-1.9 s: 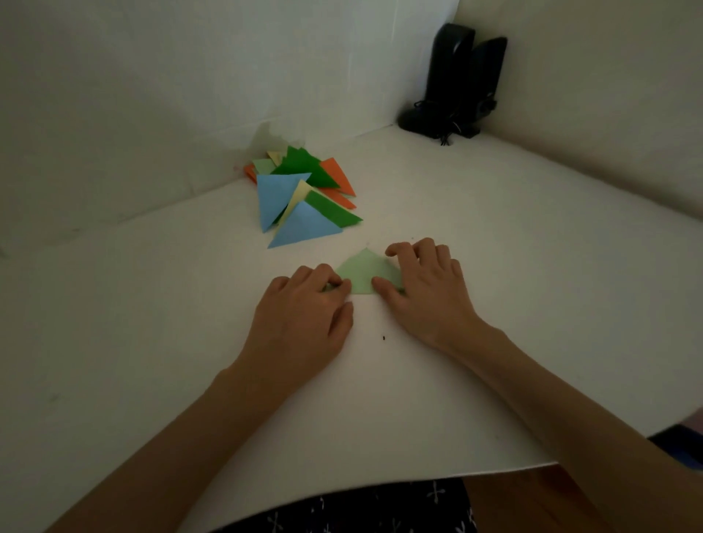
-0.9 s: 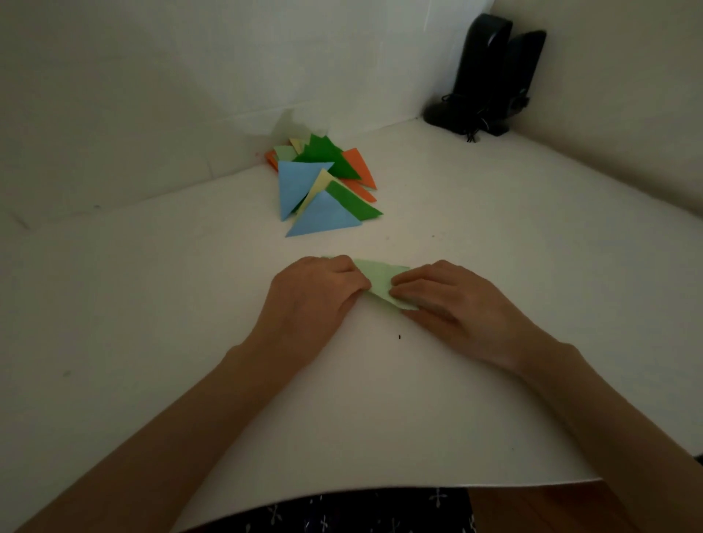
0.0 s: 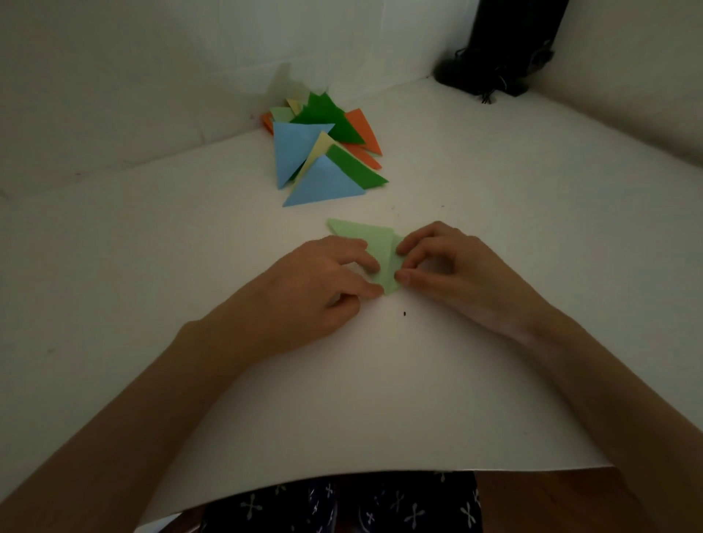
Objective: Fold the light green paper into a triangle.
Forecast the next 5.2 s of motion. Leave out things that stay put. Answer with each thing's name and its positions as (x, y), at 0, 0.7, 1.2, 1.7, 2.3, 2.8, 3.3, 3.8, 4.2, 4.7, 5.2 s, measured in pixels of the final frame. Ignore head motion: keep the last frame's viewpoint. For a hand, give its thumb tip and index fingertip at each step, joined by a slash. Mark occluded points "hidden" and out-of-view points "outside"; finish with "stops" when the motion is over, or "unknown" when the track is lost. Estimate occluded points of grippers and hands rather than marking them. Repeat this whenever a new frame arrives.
light green paper: (377, 248) (374, 245) (374, 244) (375, 243) (385, 254) (394, 255) stops
left hand: (360, 293)/(378, 297) (362, 293)/(384, 295) (358, 292)/(382, 295) (366, 298)/(385, 300) (388, 289)/(369, 276) (372, 275)/(365, 273) (364, 257)/(348, 266) (366, 255)/(345, 258) (362, 254)/(340, 246) (347, 250)/(345, 241) (356, 259)/(337, 250)
right hand: (394, 274)/(402, 278) (389, 279)/(396, 276) (389, 279)/(396, 275) (391, 276)/(398, 274) (402, 290)/(392, 274) (399, 270)/(402, 275) (403, 260)/(419, 271) (399, 257)/(421, 260) (409, 244)/(407, 237) (393, 252)/(390, 232) (372, 250)/(396, 233)

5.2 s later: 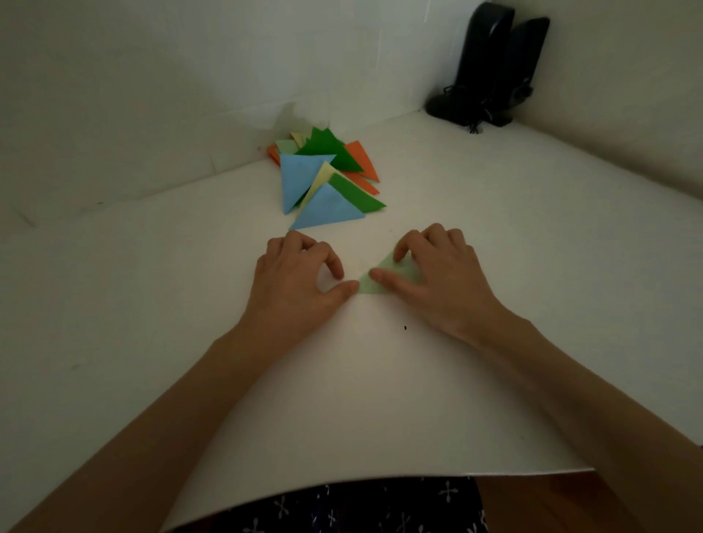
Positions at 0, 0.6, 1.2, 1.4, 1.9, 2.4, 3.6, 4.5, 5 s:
light green paper: (390, 271) (393, 269) (380, 247) (376, 251) (361, 227) (384, 234) (398, 245) (403, 231) (402, 232)
left hand: (358, 277)/(340, 269) (357, 276)/(340, 268) (370, 265)/(368, 243) (375, 271)/(373, 248) (333, 227)/(350, 226) (367, 238)/(378, 232) (379, 262)/(394, 261) (365, 261)/(367, 241) (363, 246)/(364, 236)
right hand: (373, 268)/(394, 253) (407, 230)/(409, 226) (380, 266)/(387, 261) (385, 265)/(385, 256) (389, 259)/(382, 253) (396, 247)/(418, 246) (402, 245)/(422, 217) (401, 258)/(429, 214) (419, 250)/(412, 234)

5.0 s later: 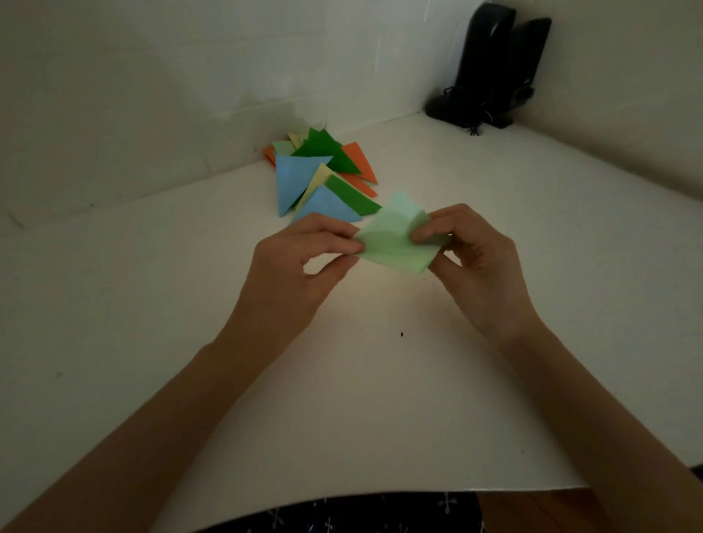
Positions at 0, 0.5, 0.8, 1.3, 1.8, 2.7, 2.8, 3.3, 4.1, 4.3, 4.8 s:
light green paper: (399, 235) (387, 230) (377, 267) (381, 274) (382, 276) (378, 287) (374, 286) (370, 287) (367, 286) (371, 281) (375, 283)
left hand: (358, 249)/(359, 240) (338, 243)/(336, 238) (346, 270)/(345, 271) (359, 280)/(358, 273) (354, 283)/(355, 278) (356, 328)/(345, 314) (358, 331)/(343, 314) (346, 344)/(331, 324) (334, 344)/(336, 321) (356, 338)/(347, 318) (368, 301)/(355, 308)
right hand: (416, 254)/(408, 237) (420, 238)/(429, 224) (410, 263)/(402, 262) (368, 275)/(400, 263) (443, 272)/(438, 255) (416, 311)/(416, 293) (389, 325)/(387, 308) (389, 318)/(382, 307) (388, 306)/(381, 284) (381, 324)/(376, 306) (387, 283)/(397, 261)

